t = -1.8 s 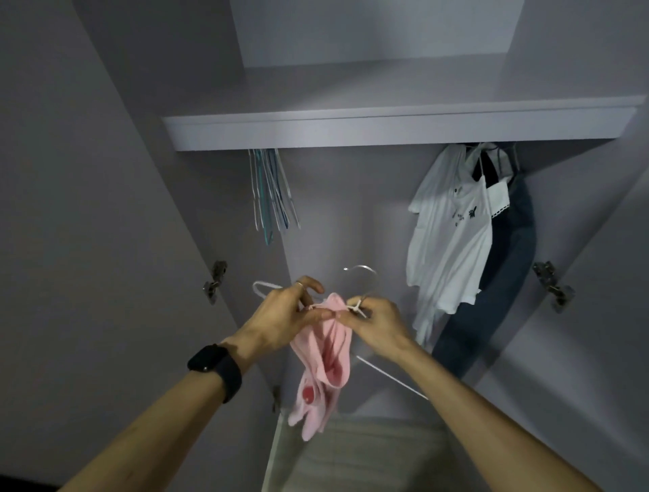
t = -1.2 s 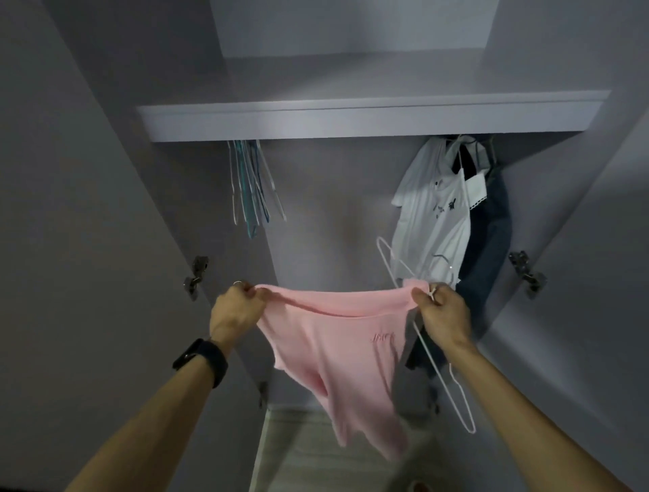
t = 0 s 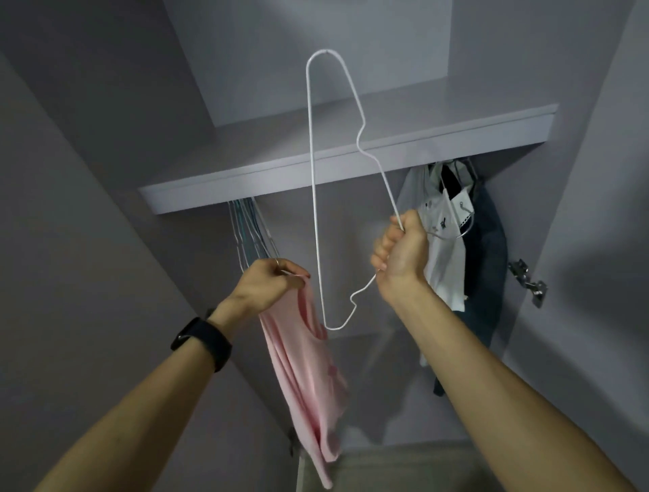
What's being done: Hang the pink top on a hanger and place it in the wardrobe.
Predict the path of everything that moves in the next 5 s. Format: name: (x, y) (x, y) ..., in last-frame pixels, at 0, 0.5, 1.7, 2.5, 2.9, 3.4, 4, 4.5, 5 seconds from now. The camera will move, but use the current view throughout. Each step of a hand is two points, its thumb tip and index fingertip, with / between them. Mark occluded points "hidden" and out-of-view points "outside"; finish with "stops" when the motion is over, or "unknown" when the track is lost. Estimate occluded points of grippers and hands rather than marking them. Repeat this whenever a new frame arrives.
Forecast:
pink sleeveless top: (306, 373) (304, 364) (358, 366) (290, 383) (290, 385) (315, 379) (345, 392) (404, 344) (389, 284)
white wire hanger: (360, 208) (332, 234) (351, 267) (297, 281) (276, 300) (290, 296) (338, 292) (377, 254) (390, 215)
left hand: (301, 282)/(309, 277) (258, 238)/(267, 224) (243, 313)/(245, 301) (291, 257)/(278, 286) (272, 276)/(257, 303) (285, 274)/(274, 300) (336, 272)/(330, 283) (328, 193)/(314, 147) (340, 177)/(322, 144)
right hand: (393, 224)/(397, 232) (353, 236)/(358, 246) (333, 241)/(356, 255) (375, 289)/(371, 298) (365, 282)/(359, 285) (386, 281)/(385, 271) (381, 290)/(383, 298) (406, 261)/(397, 266) (399, 233)/(394, 233)

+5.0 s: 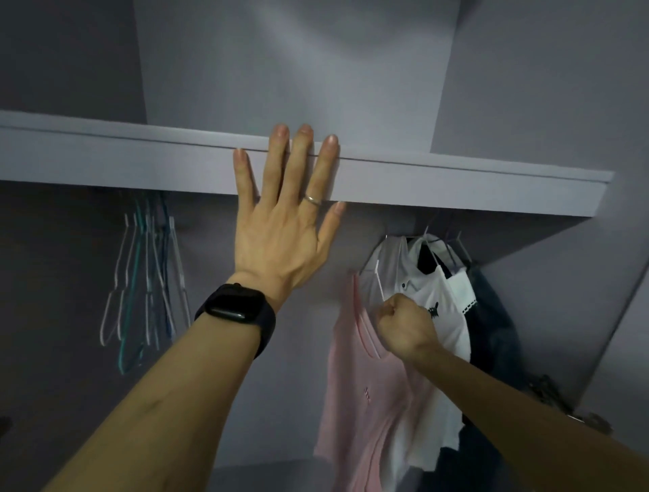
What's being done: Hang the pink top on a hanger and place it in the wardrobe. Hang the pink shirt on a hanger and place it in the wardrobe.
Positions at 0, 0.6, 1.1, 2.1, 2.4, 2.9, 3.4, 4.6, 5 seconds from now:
pink sleeveless top: (363, 396) (361, 357) (398, 340) stops
white wire hanger: (377, 286) (391, 256) (410, 249) hidden hidden hidden hidden hidden hidden
left hand: (337, 199)/(322, 138) (329, 200)/(323, 140) (326, 204)/(316, 144) (447, 449)/(425, 383) outside unknown
right hand: (388, 314)/(380, 312) (404, 250)/(407, 260) (422, 236)/(435, 248) (552, 446)/(532, 427) outside unknown

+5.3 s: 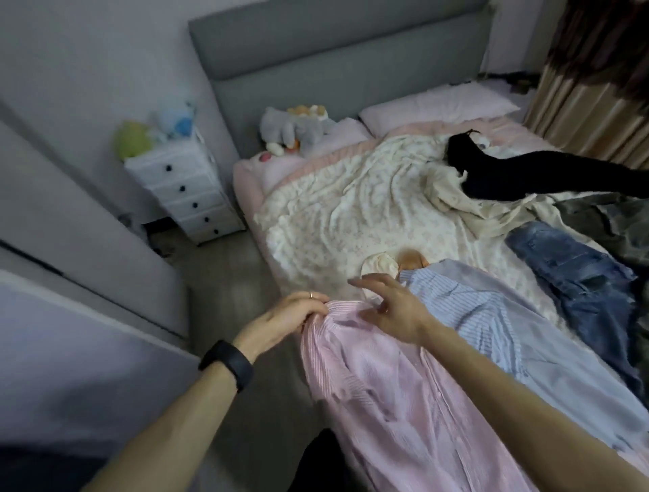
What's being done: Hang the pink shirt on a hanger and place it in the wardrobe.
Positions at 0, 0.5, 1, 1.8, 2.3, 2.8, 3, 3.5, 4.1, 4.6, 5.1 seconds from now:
pink striped button shirt: (396, 406) (234, 406) (62, 482) (140, 480) outside outside outside outside outside outside outside
left hand: (330, 314)/(336, 308) (111, 405)/(99, 391) outside outside outside outside outside outside outside unknown
right hand: (360, 316)/(350, 288) (147, 321)/(181, 316) outside (70, 403)/(87, 403) (132, 433)/(147, 438) (96, 463)/(108, 469) (60, 433)/(74, 432) outside outside outside unknown

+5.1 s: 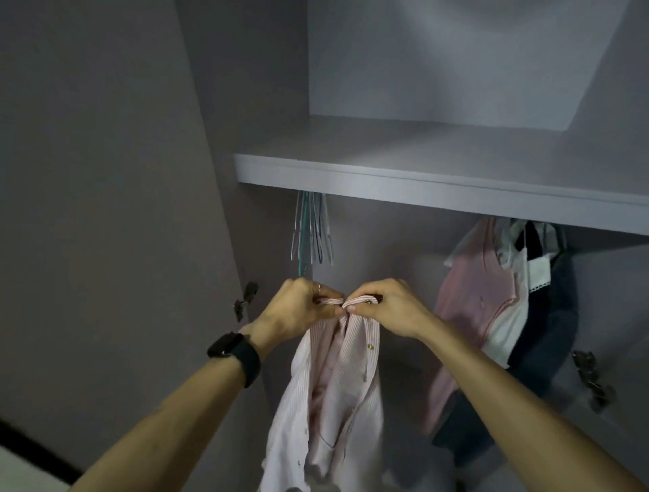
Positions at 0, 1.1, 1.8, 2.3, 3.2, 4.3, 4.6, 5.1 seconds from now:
pink striped button shirt: (330, 401) (235, 331) (229, 359) (226, 356) (248, 382) (349, 416) (354, 388) (356, 380)
white wire hanger: (328, 228) (328, 228) (308, 224) (321, 219) (352, 318) (478, 330) (430, 328) (479, 380)
left hand: (344, 311)/(344, 300) (197, 266)/(202, 263) (211, 268)/(221, 246) (214, 269)/(221, 248) (228, 306)/(240, 290) (348, 326)/(364, 278) (350, 316)/(362, 288) (306, 284)/(302, 295)
right hand: (350, 310)/(347, 305) (330, 244)/(338, 244) (300, 244)/(305, 248) (324, 225)/(331, 237) (395, 352)/(415, 384) (405, 321)/(411, 308) (409, 321)/(405, 320) (455, 344)/(450, 339)

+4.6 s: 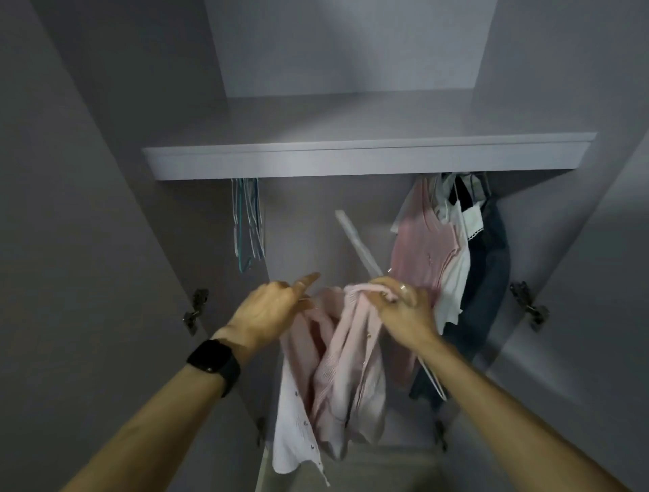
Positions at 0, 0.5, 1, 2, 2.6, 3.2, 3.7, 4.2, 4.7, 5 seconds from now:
pink striped button shirt: (330, 370) (330, 363) (317, 374) (285, 369) (264, 357) (274, 363) (282, 360) (229, 355) (226, 348) (249, 364)
white wire hanger: (390, 294) (442, 331) (395, 372) (336, 356) (304, 325) (299, 303) (286, 291) (297, 297) (278, 317) (260, 320)
left hand: (312, 301)/(318, 270) (259, 278)/(258, 290) (319, 293)/(321, 295) (290, 308)/(300, 308) (260, 261)/(280, 267) (237, 265)/(258, 257) (215, 271)/(236, 251) (239, 247)/(265, 242) (229, 254)/(256, 253) (201, 269)/(229, 262)
right hand: (370, 292)/(366, 292) (415, 304)/(410, 300) (384, 343)/(387, 362) (340, 337)/(319, 320) (284, 317)/(295, 330) (348, 308)/(353, 305) (376, 282)/(381, 288) (313, 330)/(307, 315) (252, 344)/(265, 354) (305, 319)/(314, 315)

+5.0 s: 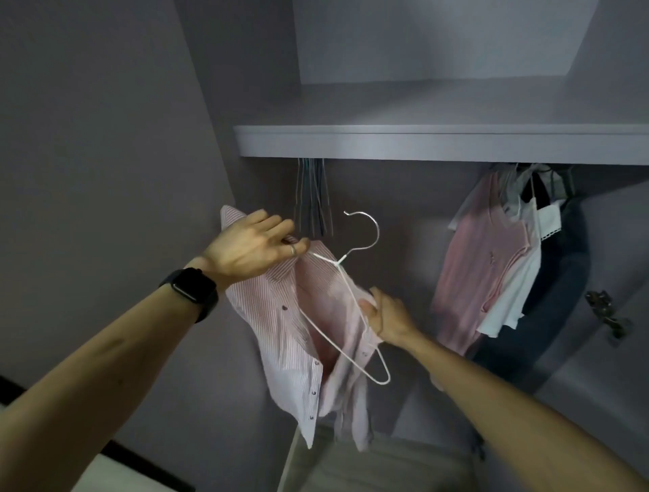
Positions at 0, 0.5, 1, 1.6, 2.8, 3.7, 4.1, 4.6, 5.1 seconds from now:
pink striped button shirt: (309, 330) (341, 320) (368, 308) (365, 318) (387, 366) (387, 361) (387, 356) (364, 340) (362, 359)
white wire hanger: (327, 289) (362, 252) (393, 229) (380, 263) (402, 309) (385, 289) (393, 287) (377, 275) (375, 290)
left hand: (280, 235)/(304, 233) (319, 235)/(323, 230) (350, 213)/(350, 221) (347, 259)/(348, 247) (311, 308)/(307, 311) (399, 270)/(385, 269) (405, 275)/(401, 268) (389, 248)/(375, 258) (391, 271)/(380, 274)
right hand: (361, 298)/(369, 296) (434, 239)/(433, 239) (433, 200)/(434, 207) (422, 271)/(431, 281) (463, 301)/(477, 316) (469, 309)/(469, 326) (466, 285)/(477, 301) (456, 304)/(453, 298) (426, 281)/(423, 278)

